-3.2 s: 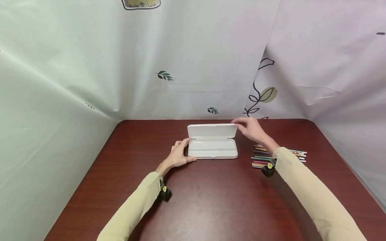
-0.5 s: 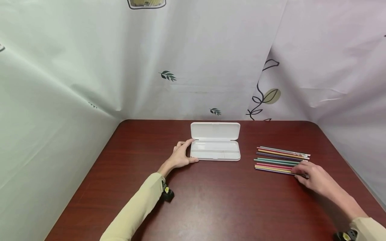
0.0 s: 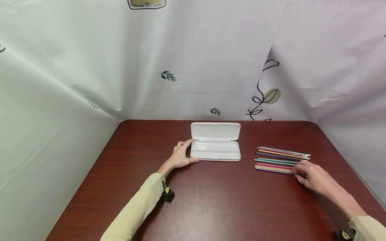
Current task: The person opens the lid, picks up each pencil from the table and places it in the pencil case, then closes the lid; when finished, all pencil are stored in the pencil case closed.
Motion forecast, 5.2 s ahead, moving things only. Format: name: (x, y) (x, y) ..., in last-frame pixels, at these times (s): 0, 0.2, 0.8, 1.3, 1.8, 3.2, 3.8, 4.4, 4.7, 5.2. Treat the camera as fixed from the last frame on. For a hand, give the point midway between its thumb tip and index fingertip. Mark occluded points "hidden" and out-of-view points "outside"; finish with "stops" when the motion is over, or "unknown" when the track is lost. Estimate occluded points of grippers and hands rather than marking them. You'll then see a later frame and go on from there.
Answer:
dark blue pencil: (280, 173) (280, 173) (278, 170) (246, 152) (221, 145) (215, 149) stops
right hand: (295, 178) (295, 178) (290, 175) (258, 155) (233, 148) (259, 153) (297, 176) (301, 178) stops

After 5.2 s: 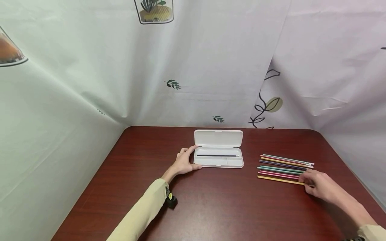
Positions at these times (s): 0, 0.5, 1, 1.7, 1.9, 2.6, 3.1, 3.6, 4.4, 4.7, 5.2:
yellow pencil: (285, 181) (269, 167) (243, 156) (224, 154) (219, 154) stops
pinkish-red pencil: (285, 176) (285, 176) (285, 176) (285, 176) (285, 176) (285, 176) (285, 176) (285, 176) (285, 176) (284, 176) (271, 166)
right hand: (303, 187) (285, 173) (257, 159) (238, 157) (234, 157) (240, 156) (282, 173) (300, 183) (302, 183) (300, 182) (284, 172)

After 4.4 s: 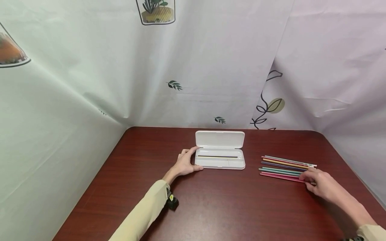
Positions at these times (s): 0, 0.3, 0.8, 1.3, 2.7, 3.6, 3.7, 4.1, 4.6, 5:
pinkish-red pencil: (287, 178) (286, 177) (273, 167) (252, 159) (220, 155) stops
right hand: (304, 185) (302, 184) (287, 174) (266, 163) (233, 157) (265, 161) (273, 165) (298, 179) (306, 183) (306, 183)

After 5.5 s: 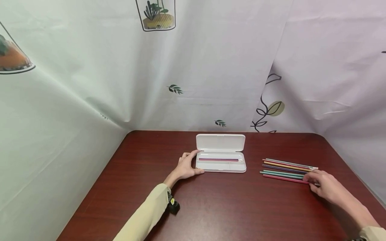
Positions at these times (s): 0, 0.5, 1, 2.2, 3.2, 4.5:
pinkish-red pencil: (291, 180) (286, 176) (265, 167) (230, 157) (221, 157) (220, 156)
right hand: (309, 187) (303, 183) (280, 172) (245, 160) (234, 159) (284, 174)

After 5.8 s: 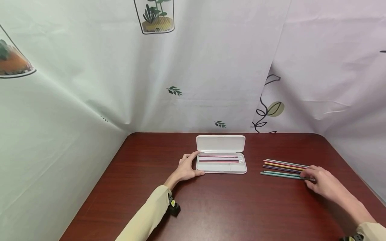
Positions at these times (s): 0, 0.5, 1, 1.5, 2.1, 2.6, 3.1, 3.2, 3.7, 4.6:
mint green pencil: (288, 177) (287, 177) (287, 177) (279, 172) (258, 165) (243, 161) (232, 159) (229, 158) (222, 158) (220, 158)
right hand: (304, 183) (304, 183) (304, 184) (294, 178) (272, 170) (257, 165) (246, 161) (244, 161) (238, 160) (234, 160)

